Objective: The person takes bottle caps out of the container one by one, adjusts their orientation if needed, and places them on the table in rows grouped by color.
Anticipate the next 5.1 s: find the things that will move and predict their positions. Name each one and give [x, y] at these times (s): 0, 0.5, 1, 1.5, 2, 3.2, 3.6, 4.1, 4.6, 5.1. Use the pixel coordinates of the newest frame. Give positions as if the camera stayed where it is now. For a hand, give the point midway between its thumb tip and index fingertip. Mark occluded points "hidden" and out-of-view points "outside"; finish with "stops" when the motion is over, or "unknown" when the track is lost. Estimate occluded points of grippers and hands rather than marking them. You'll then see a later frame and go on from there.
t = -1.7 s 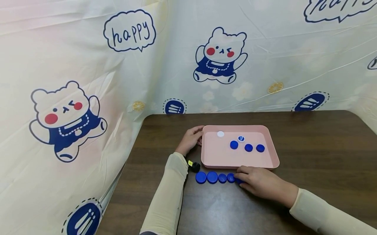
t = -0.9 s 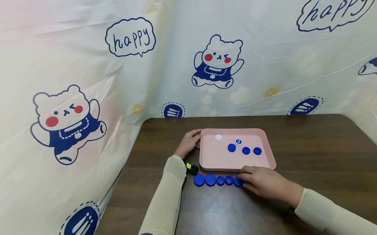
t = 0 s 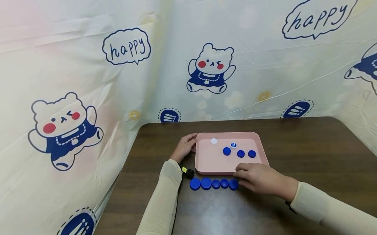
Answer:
right hand: [231, 181] [230, 176] [224, 170] [217, 164] [216, 158] [215, 152] [215, 154] stops

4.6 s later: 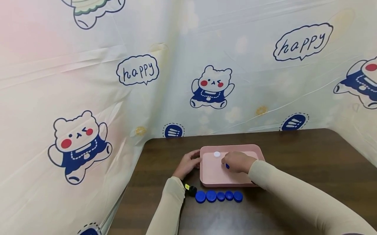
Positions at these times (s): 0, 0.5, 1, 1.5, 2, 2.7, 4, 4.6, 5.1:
blue bottle cap: [227, 165] [226, 166] [229, 166] [231, 169] [234, 167] [238, 164] [243, 172] [247, 178] [250, 184]
right hand: [220, 168] [219, 167] [222, 167] [225, 169] [224, 168] [230, 166] [235, 176] [238, 181] [242, 187]

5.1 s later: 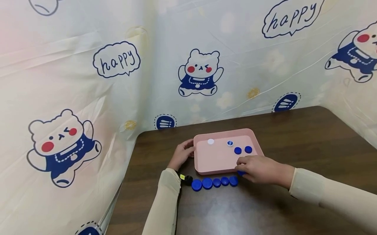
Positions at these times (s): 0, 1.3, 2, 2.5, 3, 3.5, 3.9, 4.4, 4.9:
blue bottle cap: [241, 172] [241, 180] stops

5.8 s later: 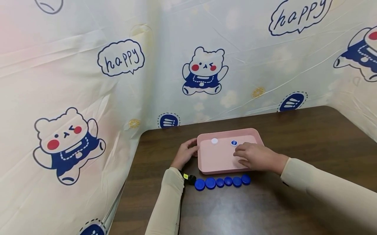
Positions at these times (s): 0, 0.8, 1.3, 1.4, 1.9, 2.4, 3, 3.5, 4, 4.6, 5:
blue bottle cap: [242, 150] [242, 150] [240, 151] [240, 151] [239, 150] [240, 150] [241, 150] [242, 152] [244, 153] [245, 153] [248, 155]
right hand: [231, 160] [229, 153] [228, 152] [228, 151] [226, 149] [226, 148] [228, 149] [230, 151] [235, 155] [235, 157] [239, 158]

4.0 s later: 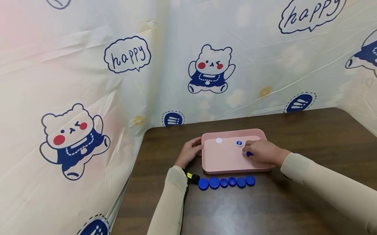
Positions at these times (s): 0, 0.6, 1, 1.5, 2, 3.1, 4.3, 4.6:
blue bottle cap: [249, 153] [251, 154] [254, 156] [260, 160] [260, 166] [267, 177] [262, 181] [261, 180]
right hand: [240, 155] [241, 157] [245, 159] [251, 164] [252, 170] [259, 182] [254, 185] [254, 184]

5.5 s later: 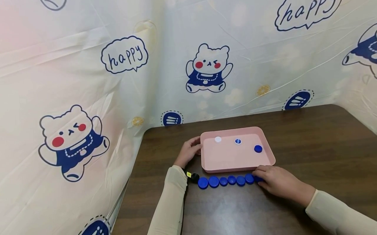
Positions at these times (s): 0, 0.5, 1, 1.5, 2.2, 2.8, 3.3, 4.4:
right hand: [250, 181] [249, 180] [250, 181] [251, 181] [258, 177] [258, 166] [253, 162] [245, 155]

